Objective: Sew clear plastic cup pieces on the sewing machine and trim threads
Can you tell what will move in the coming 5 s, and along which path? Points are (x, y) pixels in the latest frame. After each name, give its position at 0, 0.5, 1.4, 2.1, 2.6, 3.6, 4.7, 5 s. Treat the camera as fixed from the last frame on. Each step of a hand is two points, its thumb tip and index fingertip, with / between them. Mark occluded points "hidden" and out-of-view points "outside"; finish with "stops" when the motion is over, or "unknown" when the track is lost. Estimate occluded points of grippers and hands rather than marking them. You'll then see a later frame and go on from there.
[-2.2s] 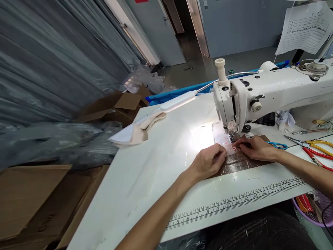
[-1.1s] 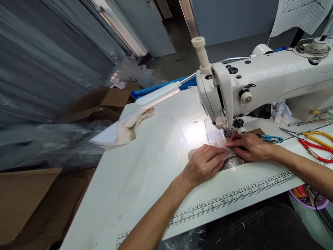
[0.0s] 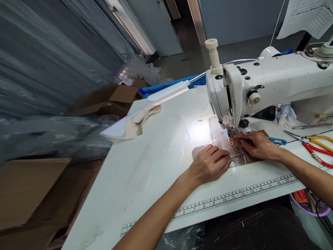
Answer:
clear plastic cup piece: (224, 142) (224, 142) (224, 142) (223, 143) (224, 140) (224, 138) (223, 137) (222, 135)
left hand: (229, 159)/(230, 160) (228, 158)/(229, 160) (227, 153)/(228, 145) (224, 152)/(224, 150) (227, 149)/(226, 142) (226, 144)/(228, 136) (224, 157)/(227, 151) (224, 153)/(227, 147)
right hand: (241, 140)/(232, 139) (243, 145)/(231, 146) (238, 156)/(228, 157) (238, 156)/(228, 157) (238, 154)/(227, 153) (237, 149)/(228, 147) (237, 148)/(228, 143) (236, 145)/(228, 142)

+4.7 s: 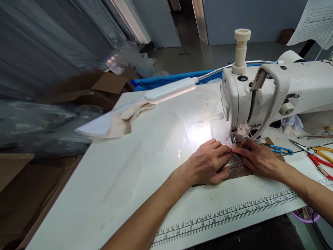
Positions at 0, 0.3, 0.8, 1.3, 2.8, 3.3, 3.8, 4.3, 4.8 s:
clear plastic cup piece: (227, 143) (226, 140) (224, 137) (223, 134) hidden hidden hidden hidden hidden
clear plastic cup piece: hidden hidden hidden hidden hidden (191, 146) (221, 197) (220, 164) hidden
left hand: (229, 166)/(232, 159) (229, 162)/(231, 154) (230, 157)/(230, 148) (232, 154)/(227, 146) (216, 186)/(214, 176) (187, 144)/(188, 145) (226, 201)/(224, 176) (215, 158)/(210, 146) (224, 127)/(224, 122)
right hand: (242, 156)/(231, 150) (241, 153)/(232, 148) (242, 152)/(231, 148) (246, 140)/(246, 146) unknown

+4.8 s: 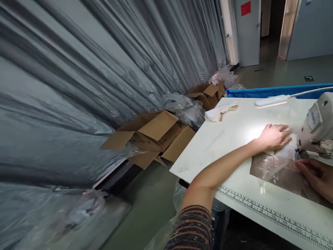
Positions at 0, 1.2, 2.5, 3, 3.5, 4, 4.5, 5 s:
left hand: (288, 138)/(288, 134) (295, 163)/(301, 156) (293, 166)/(296, 170) (291, 169)/(294, 172) (290, 170)/(292, 172) (290, 161)/(291, 163) (290, 165)/(294, 162) (291, 167)/(294, 161)

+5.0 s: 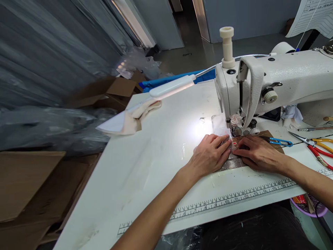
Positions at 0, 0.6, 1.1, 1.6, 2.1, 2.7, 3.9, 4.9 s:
clear plastic cup piece: (228, 142) (228, 139) (229, 137) (228, 137) (228, 138) (228, 139) (226, 135) (222, 129)
left hand: (230, 149)/(232, 141) (230, 145)/(230, 135) (229, 144)/(231, 135) (231, 145)/(232, 135) (230, 149)/(232, 148) (231, 154)/(234, 151) (230, 156)/(232, 151) (230, 147)/(231, 139)
right hand: (241, 154)/(233, 153) (241, 148)/(232, 147) (242, 149)/(232, 145) (240, 147)/(232, 145) (241, 147)/(232, 145) (240, 148)/(232, 145) (241, 147)/(231, 143) (238, 145)/(232, 139)

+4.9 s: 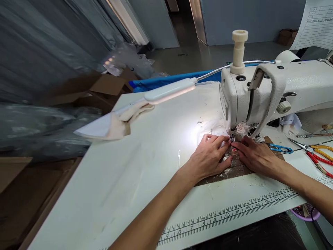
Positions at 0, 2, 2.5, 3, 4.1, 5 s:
clear plastic cup piece: hidden (109, 172) (225, 228) (222, 161) (211, 158) (222, 165)
left hand: (231, 155)/(232, 146) (102, 163)/(107, 167) (239, 200)/(233, 194) (202, 147)/(206, 143) (189, 157)/(181, 153) (217, 125)/(220, 128)

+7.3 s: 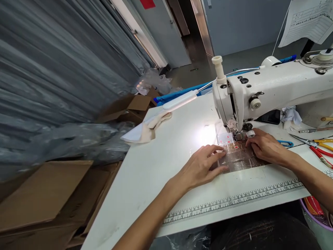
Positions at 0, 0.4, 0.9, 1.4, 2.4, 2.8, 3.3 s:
clear plastic cup piece: (233, 156) (234, 158) (231, 161) (223, 154) (226, 152) (230, 152) (230, 148)
left hand: (226, 165)/(227, 155) (231, 156)/(232, 157) (222, 153)/(222, 157) (231, 136)/(224, 126) (223, 152)/(223, 157) (231, 161)/(233, 162) (232, 161)/(235, 161)
right hand: (253, 142)/(246, 148) (247, 149)/(240, 153) (235, 157)/(239, 163) (235, 151)/(235, 151) (243, 164)/(230, 162) (246, 164)/(234, 168) (244, 154)/(233, 153)

